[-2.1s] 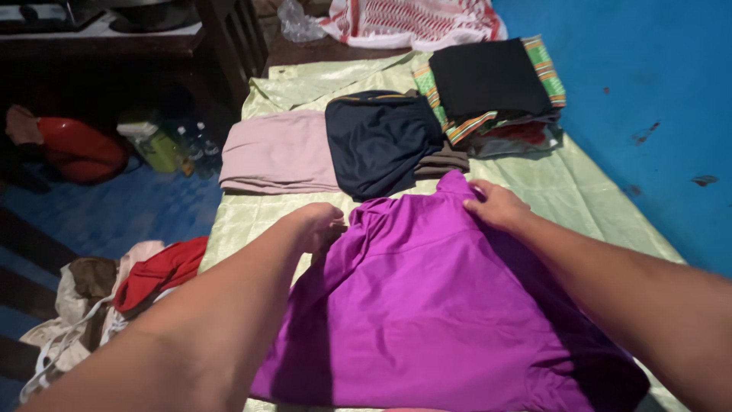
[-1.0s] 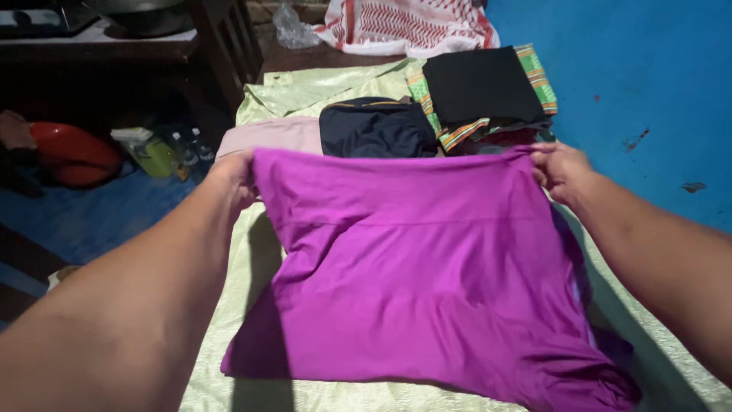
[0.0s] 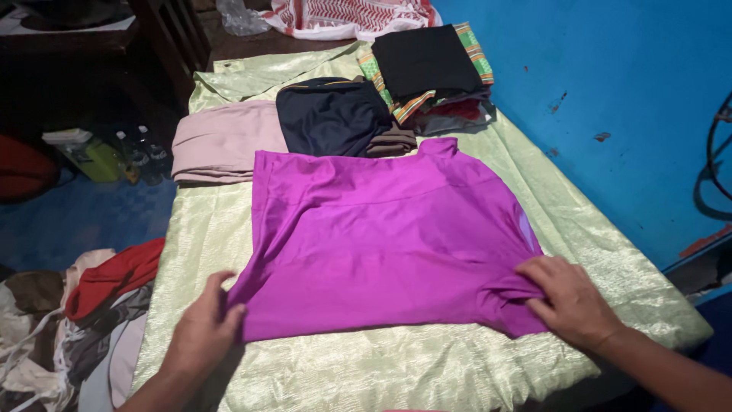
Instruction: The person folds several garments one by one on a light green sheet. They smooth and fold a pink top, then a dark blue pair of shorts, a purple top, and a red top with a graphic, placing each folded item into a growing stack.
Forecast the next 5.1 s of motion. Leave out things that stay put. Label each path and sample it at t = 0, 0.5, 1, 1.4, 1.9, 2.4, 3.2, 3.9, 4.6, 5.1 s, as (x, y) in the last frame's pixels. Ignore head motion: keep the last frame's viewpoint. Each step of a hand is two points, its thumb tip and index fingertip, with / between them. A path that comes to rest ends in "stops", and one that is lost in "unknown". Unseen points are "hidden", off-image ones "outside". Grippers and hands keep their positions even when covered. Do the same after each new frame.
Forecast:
purple V-neck top: (389, 246) (375, 222) (389, 252) (387, 249) (378, 233) (373, 224) (375, 224) (379, 254) stops
left hand: (244, 304)/(234, 275) (191, 200)/(203, 206) (244, 322)/(243, 291) (226, 288)/(236, 292) (274, 250)/(269, 251) (272, 246)/(252, 235) (261, 240)/(253, 238) (215, 308)/(233, 287) (229, 325)/(202, 328) (176, 326)/(196, 313)
right hand: (523, 302)/(514, 264) (553, 229)/(536, 213) (567, 305)/(565, 310) (554, 232)/(541, 239) (501, 231)/(507, 223) (496, 235)/(505, 223) (501, 230)/(510, 222) (530, 246)/(527, 243) (535, 253)/(535, 248) (532, 253)/(531, 249)

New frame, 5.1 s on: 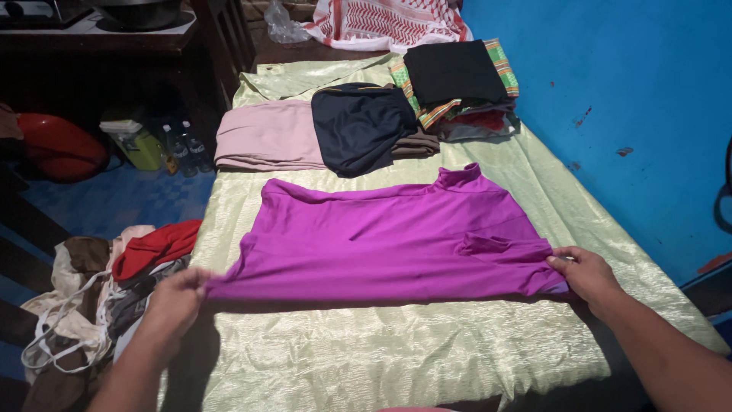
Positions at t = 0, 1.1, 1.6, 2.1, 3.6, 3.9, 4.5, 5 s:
left hand: (208, 289)/(226, 280) (325, 277)/(326, 245) (241, 265)/(230, 243) (261, 250)/(262, 230) (247, 198)/(248, 190) (233, 206)/(236, 195) (307, 237)/(311, 231) (260, 220)/(261, 217)
right hand: (550, 260)/(550, 257) (453, 269)/(444, 249) (463, 278)/(452, 251) (498, 243)/(495, 228) (499, 178)/(500, 178) (528, 190)/(519, 184) (487, 210)/(479, 203) (485, 239)/(485, 218)

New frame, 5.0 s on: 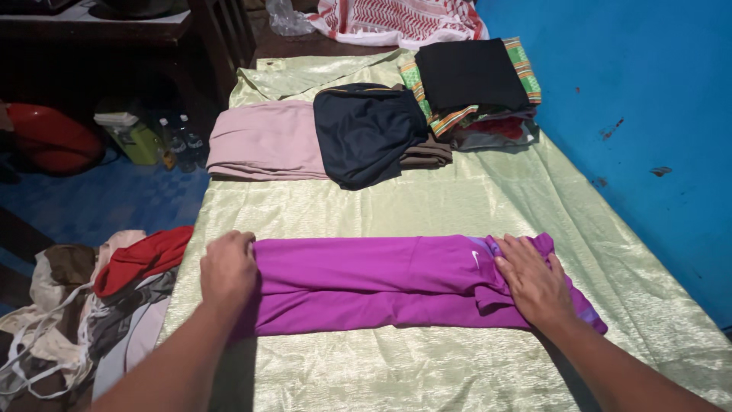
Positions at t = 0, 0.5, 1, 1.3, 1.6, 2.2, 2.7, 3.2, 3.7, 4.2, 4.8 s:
purple V-neck top: (400, 283) (398, 286) (393, 285) (393, 284) (396, 283) (397, 284) (393, 280) (405, 281) (382, 272) (397, 270) (392, 270)
left hand: (253, 243)/(255, 239) (214, 234)/(216, 245) (239, 241)/(232, 243) (202, 231)/(204, 227) (213, 239)/(228, 221) (211, 245)/(202, 242) (330, 239)/(340, 220) (402, 274)/(416, 251) (438, 262)/(445, 244) (507, 294)/(532, 273) (486, 268)/(495, 235)
right hand: (499, 264)/(499, 239) (499, 266)/(498, 240) (494, 265)/(495, 241) (493, 264)/(493, 239) (491, 265)/(492, 240) (497, 265)/(497, 242) (539, 236)/(545, 237) (535, 240)/(536, 233) (566, 235)/(564, 228) (564, 291)/(543, 264) (585, 220)/(578, 212)

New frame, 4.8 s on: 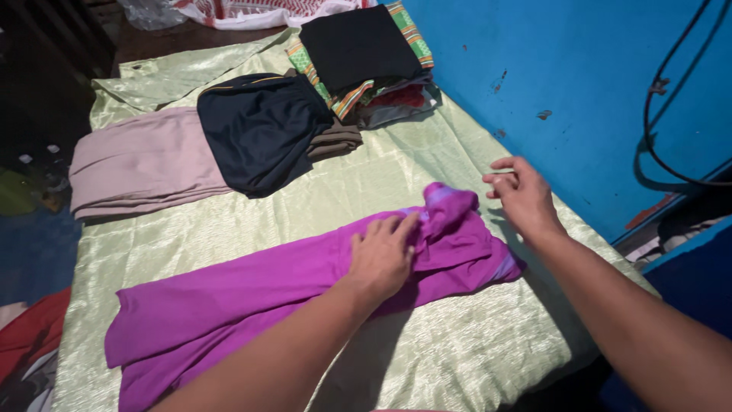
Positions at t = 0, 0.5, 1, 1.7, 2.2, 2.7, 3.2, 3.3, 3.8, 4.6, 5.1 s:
purple V-neck top: (320, 275) (311, 273) (353, 274) (312, 276) (326, 282) (326, 284) (325, 283) (323, 285) (325, 285) (377, 273) (425, 248)
left hand: (412, 249)/(414, 214) (383, 235)/(382, 213) (374, 204)/(374, 206) (395, 264)/(385, 225) (180, 312)/(143, 288) (125, 352)/(116, 356) (118, 345)/(111, 350) (100, 336)/(96, 340) (119, 329)/(98, 345) (318, 256)/(326, 236) (300, 295)/(302, 277)
right hand: (492, 181)/(486, 174) (454, 208)/(458, 195) (465, 194)/(473, 201) (436, 252)/(432, 219) (434, 248)/(428, 218) (382, 282)/(368, 255) (364, 307)/(350, 279) (364, 308)/(350, 280) (365, 307)/(351, 279) (366, 234)/(359, 224) (485, 208)/(486, 183)

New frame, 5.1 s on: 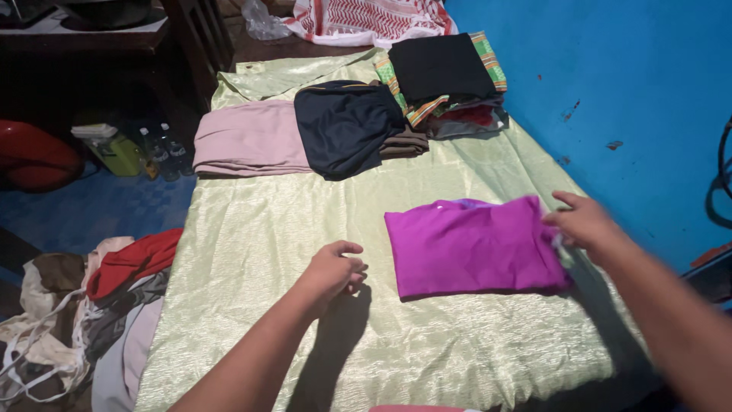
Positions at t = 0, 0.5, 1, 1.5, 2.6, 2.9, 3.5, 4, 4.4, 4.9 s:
purple V-neck top: (475, 248) (475, 246) (475, 251) (410, 197) (420, 259) (412, 258) (413, 259) (414, 265) (375, 235) (373, 169)
left hand: (362, 262)/(364, 250) (412, 243)/(403, 242) (418, 234)/(423, 244) (463, 136)/(454, 137) (391, 198)/(389, 190) (350, 186)/(349, 188) (370, 187)/(365, 178) (374, 239)/(353, 225) (342, 195)/(340, 187) (343, 132)/(343, 129)
right hand: (539, 218)/(542, 197) (444, 253)/(437, 227) (478, 234)/(484, 212) (481, 143)/(427, 153) (482, 254)/(481, 248) (486, 262)/(483, 253) (485, 261)/(493, 248) (464, 268)/(470, 258) (428, 255)/(425, 243) (423, 186)/(422, 179)

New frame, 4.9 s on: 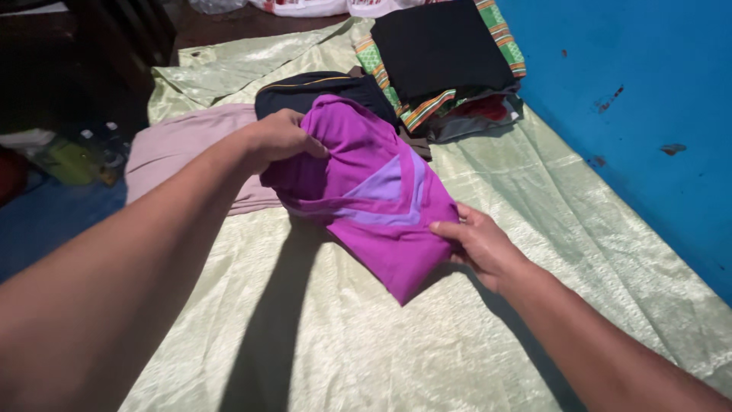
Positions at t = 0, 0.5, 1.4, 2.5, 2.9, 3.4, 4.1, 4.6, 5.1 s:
purple V-neck top: (366, 192) (335, 165) (442, 57) stops
red top: (84, 319) (84, 319) (84, 319) (84, 319) (84, 319) (84, 319) (42, 297) outside (196, 364)
left hand: (323, 156)/(323, 148) (282, 141)/(283, 142) (379, 153)/(371, 124) outside/(254, 373) outside/(155, 369) (130, 326)/(124, 300) outside outside (281, 343)/(293, 313)
right hand: (434, 224)/(430, 208) (413, 163)/(418, 144) (489, 113)/(516, 98) (323, 371)/(307, 348) (217, 393)/(200, 348) (170, 336)/(162, 298) (171, 321)/(166, 287) (152, 347)/(156, 306) (435, 220)/(399, 228)

